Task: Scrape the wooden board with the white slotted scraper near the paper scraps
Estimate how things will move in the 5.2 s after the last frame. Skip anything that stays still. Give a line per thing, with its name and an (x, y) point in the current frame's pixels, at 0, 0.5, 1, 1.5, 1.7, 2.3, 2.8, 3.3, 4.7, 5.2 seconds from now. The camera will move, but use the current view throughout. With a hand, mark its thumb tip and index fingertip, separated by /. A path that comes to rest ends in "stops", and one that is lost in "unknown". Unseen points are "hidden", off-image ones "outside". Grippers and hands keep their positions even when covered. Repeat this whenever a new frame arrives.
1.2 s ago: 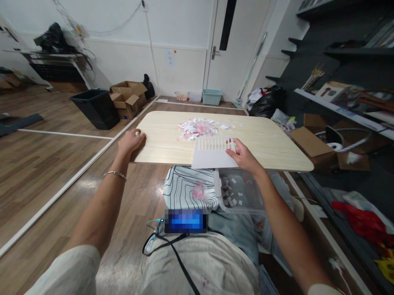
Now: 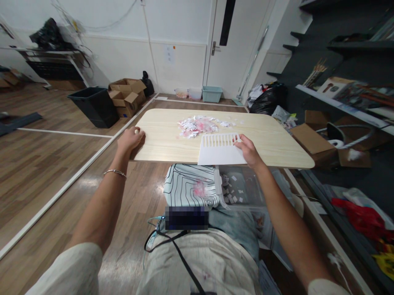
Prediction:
white slotted scraper: (221, 150) (219, 150) (221, 146) (224, 146) (224, 140) (240, 126) (225, 130) (229, 142) (232, 147) (236, 143)
right hand: (231, 144)/(234, 142) (230, 144)/(232, 142) (232, 138)/(234, 140) (235, 143)/(235, 139) (237, 137)/(240, 136) (246, 132)/(252, 127) (234, 138)/(231, 135) (238, 149)/(228, 141) (244, 153)/(234, 147) (247, 151)/(237, 144)

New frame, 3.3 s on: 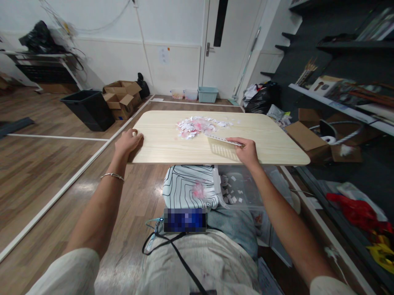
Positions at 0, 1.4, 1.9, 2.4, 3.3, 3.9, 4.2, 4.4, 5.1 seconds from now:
white slotted scraper: (225, 142) (228, 147) (232, 142) (225, 151) (230, 143) (224, 146) (224, 146) (220, 149) (219, 153)
right hand: (234, 149)/(224, 141) (239, 152)/(229, 146) (242, 150)/(232, 143) (237, 151)/(229, 150) (239, 146)/(238, 146) (229, 147)/(237, 156) (228, 148)/(239, 157) (226, 151)/(238, 159) (227, 156)/(232, 158)

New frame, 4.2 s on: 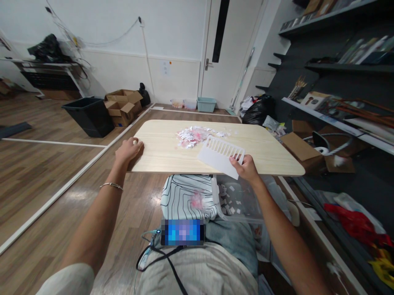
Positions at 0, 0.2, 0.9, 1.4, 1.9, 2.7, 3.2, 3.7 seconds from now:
white slotted scraper: (222, 156) (218, 159) (217, 162) (218, 162) (219, 152) (222, 153) (221, 152) (223, 148)
right hand: (226, 158)/(236, 167) (224, 161)/(236, 169) (225, 166)/(230, 168) (225, 160)/(234, 167) (225, 152)/(232, 151) (234, 153)/(237, 154) (234, 152)/(237, 153) (233, 152)/(236, 148)

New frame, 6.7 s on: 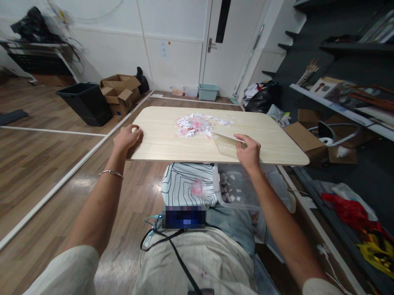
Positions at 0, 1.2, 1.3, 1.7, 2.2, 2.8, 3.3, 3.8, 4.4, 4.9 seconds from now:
white slotted scraper: (228, 138) (221, 148) (222, 149) (226, 148) (240, 140) (242, 148) (244, 149) (251, 151) (255, 150) (255, 151)
right hand: (237, 143)/(231, 136) (230, 150)/(227, 150) (230, 151)/(228, 151) (231, 145)/(231, 148) (246, 142)/(253, 142) (253, 145)/(256, 146) (257, 147)/(257, 148) (266, 146)/(267, 147) (267, 142)/(271, 147) (267, 142)/(271, 147)

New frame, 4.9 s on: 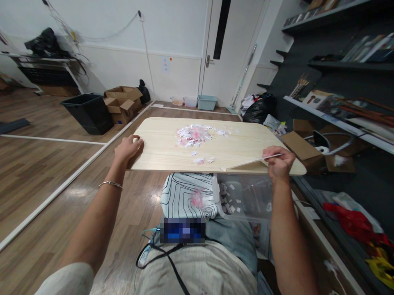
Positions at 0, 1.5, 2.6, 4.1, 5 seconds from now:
white slotted scraper: (253, 161) (250, 161) (234, 165) (249, 158) (242, 161)
right hand: (264, 153)/(268, 157) (260, 154)/(265, 157) (245, 159)/(247, 161) (262, 156)/(262, 156) (253, 157)/(256, 158)

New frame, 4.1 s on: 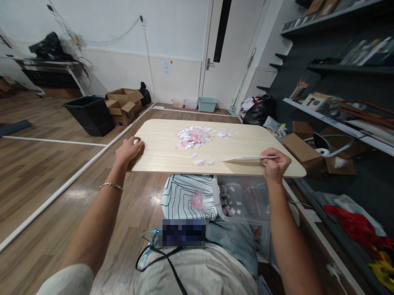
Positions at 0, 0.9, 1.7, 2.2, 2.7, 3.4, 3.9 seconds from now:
white slotted scraper: (249, 160) (242, 163) (239, 165) (242, 163) (242, 163) (239, 166) (239, 162)
right hand: (262, 158)/(262, 158) (253, 159)/(256, 160) (250, 160)/(253, 162) (250, 157)/(255, 160) (253, 159)/(255, 161) (249, 159)/(253, 161) (247, 158)/(251, 159)

